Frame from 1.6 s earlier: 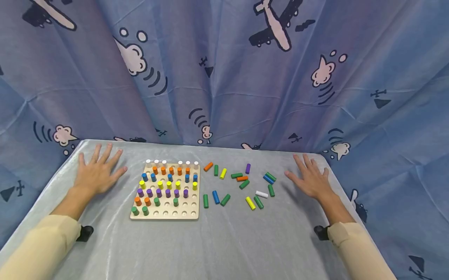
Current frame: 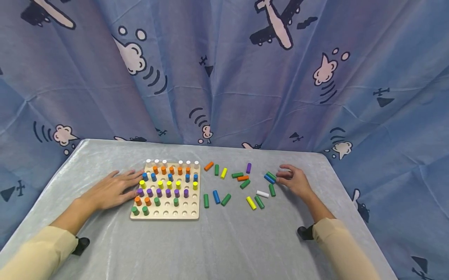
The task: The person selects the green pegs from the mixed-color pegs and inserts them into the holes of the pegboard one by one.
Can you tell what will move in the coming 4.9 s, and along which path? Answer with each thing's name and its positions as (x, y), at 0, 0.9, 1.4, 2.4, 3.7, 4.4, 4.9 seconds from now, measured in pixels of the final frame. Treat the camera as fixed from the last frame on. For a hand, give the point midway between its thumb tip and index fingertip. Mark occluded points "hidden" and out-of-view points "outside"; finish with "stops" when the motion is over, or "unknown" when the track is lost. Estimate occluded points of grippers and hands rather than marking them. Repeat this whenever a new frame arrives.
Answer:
green peg: (272, 176) (272, 176) (274, 176) (270, 172) (218, 187) (203, 197) (195, 200)
right hand: (285, 173) (285, 174) (288, 172) (279, 167) (224, 181) (209, 190) (200, 195)

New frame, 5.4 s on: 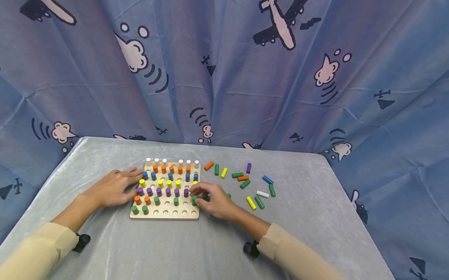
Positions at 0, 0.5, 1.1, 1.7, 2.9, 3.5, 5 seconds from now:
green peg: (272, 190) (272, 190) (272, 190) (272, 190) (273, 191) (270, 188) (208, 180)
right hand: (199, 196) (201, 198) (237, 182) (274, 177) (279, 181) (277, 178) (215, 174)

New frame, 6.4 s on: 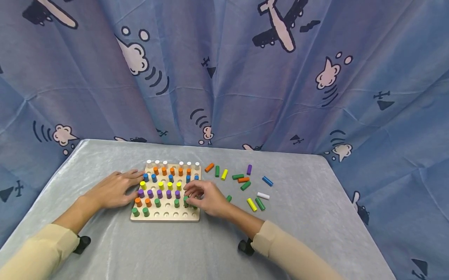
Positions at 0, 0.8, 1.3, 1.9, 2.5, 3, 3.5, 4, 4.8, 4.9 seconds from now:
green peg: (238, 177) (238, 177) (238, 177) (238, 177) (237, 176) (234, 174) (217, 172) (193, 182) (169, 198) (169, 201)
right hand: (192, 196) (196, 196) (223, 174) (239, 173) (239, 175) (236, 172) (222, 169) (199, 177) (176, 194) (175, 196)

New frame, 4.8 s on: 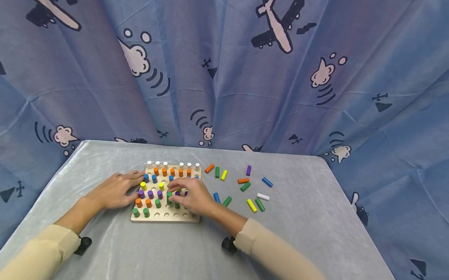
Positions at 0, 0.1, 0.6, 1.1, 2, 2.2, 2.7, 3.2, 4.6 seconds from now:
green peg: (246, 187) (246, 187) (246, 187) (246, 187) hidden hidden (245, 187) (245, 187) (213, 196)
right hand: (176, 193) (176, 195) (174, 196) (174, 197) (228, 180) (240, 181) (248, 187) (247, 189) (218, 192)

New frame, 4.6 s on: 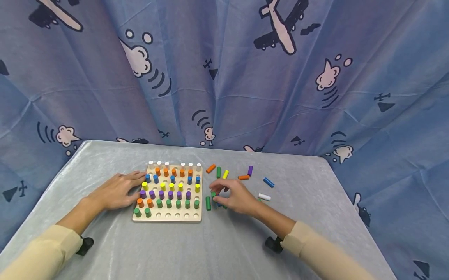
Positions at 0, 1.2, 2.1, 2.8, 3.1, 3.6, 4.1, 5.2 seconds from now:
green peg: (214, 197) (195, 211) stops
right hand: (219, 193) (201, 208) (202, 209) (203, 208) (217, 200) (255, 193) (265, 197) (261, 198)

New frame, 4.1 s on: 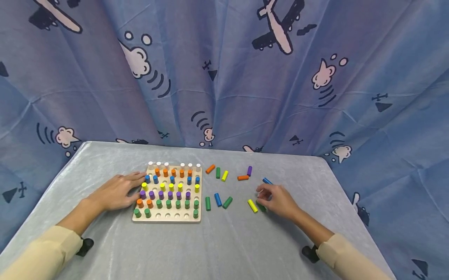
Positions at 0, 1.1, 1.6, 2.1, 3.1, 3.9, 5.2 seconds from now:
green peg: (262, 206) (259, 203) (249, 196) (226, 194) (190, 204) (186, 212) (186, 213)
right hand: (264, 197) (260, 198) (252, 191) (230, 187) (196, 198) (193, 207) (211, 195)

